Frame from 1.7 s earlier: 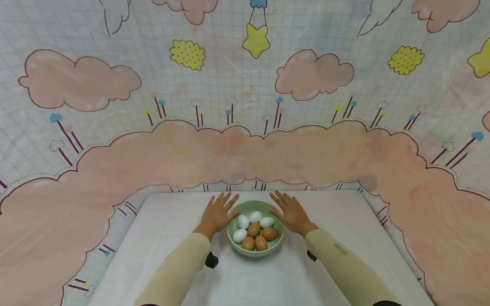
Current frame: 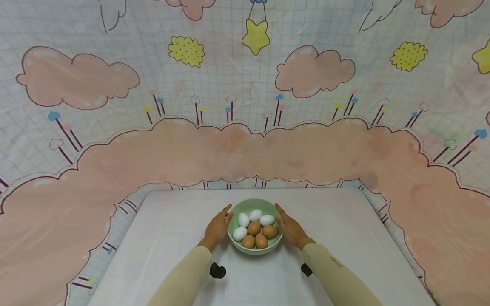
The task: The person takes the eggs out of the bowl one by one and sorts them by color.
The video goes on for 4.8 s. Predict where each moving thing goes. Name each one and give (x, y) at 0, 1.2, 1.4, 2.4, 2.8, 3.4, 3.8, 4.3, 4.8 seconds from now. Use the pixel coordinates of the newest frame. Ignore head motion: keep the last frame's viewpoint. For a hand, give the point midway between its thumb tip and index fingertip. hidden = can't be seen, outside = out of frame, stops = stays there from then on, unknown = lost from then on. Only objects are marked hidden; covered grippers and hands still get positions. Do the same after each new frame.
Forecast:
brown egg: (270, 231) (270, 231) (270, 231) (270, 231) (269, 231) (267, 231) (267, 231) (266, 228) (268, 215)
right hand: (271, 210) (273, 211) (275, 210) (262, 225) (260, 228) (259, 230) (259, 230) (260, 224) (264, 212)

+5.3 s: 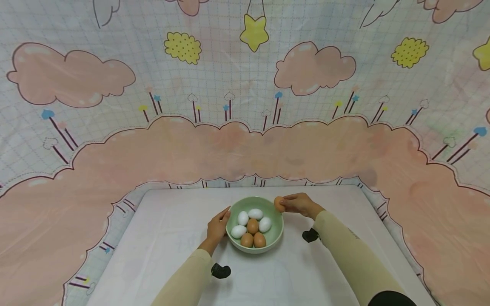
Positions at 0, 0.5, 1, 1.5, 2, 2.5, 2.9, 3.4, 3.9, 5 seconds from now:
brown egg: (280, 204) (292, 211) (294, 218) stops
right hand: (276, 200) (289, 208) (289, 214) (291, 214) (289, 202) (271, 212) (267, 215) (252, 230) (251, 238) (253, 232)

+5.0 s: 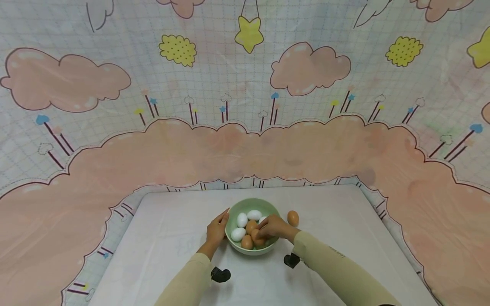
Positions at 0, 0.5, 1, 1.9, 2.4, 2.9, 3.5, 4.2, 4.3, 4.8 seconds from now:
brown egg: (258, 238) (264, 224) (280, 212) (302, 210) (305, 216) stops
right hand: (251, 233) (260, 221) (275, 209) (298, 208) (301, 215) (300, 217) (304, 205) (264, 213) (260, 217) (254, 231)

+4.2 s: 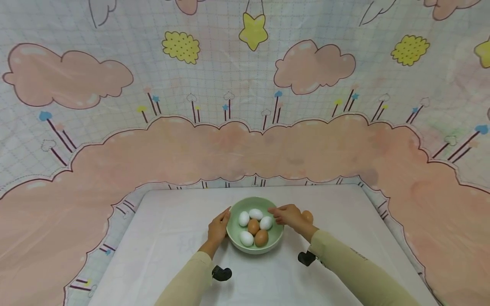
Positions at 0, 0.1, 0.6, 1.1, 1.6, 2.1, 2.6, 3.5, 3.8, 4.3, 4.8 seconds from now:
brown egg: (261, 238) (261, 238) (261, 238) (259, 240) (259, 240) (259, 239) (261, 231) (285, 213) (296, 208) (312, 207) (321, 214)
right hand: (266, 212) (262, 215) (256, 229) (253, 236) (252, 238) (251, 235) (254, 229) (279, 210) (291, 208) (306, 206) (317, 213)

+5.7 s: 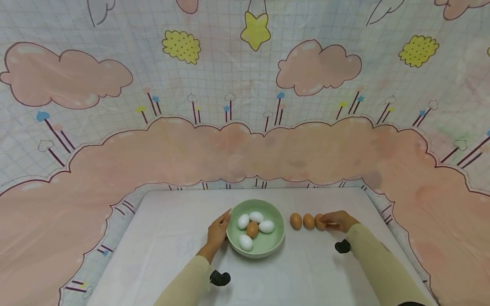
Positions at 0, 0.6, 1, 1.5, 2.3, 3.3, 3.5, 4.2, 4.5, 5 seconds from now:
brown egg: (253, 229) (253, 229) (253, 229) (252, 230) (253, 231) (260, 226) (265, 222) (292, 208) (308, 206) (327, 212)
right hand: (316, 220) (285, 199) (251, 217) (244, 228) (247, 226) (255, 223) (260, 219) (287, 206) (303, 203) (323, 209)

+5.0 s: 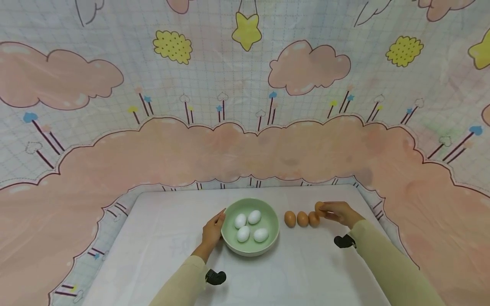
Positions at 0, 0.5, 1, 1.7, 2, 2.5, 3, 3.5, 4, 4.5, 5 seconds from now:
brown egg: (320, 209) (327, 217) stops
white egg: (261, 235) (261, 235) (261, 235) (261, 235) (261, 235) (261, 235) (257, 235) (257, 234) (255, 230) (257, 227) (270, 225)
right hand: (316, 207) (322, 215) (322, 217) (322, 204) (296, 198) (258, 216) (251, 234) (252, 236) (250, 232) (253, 226) (266, 224)

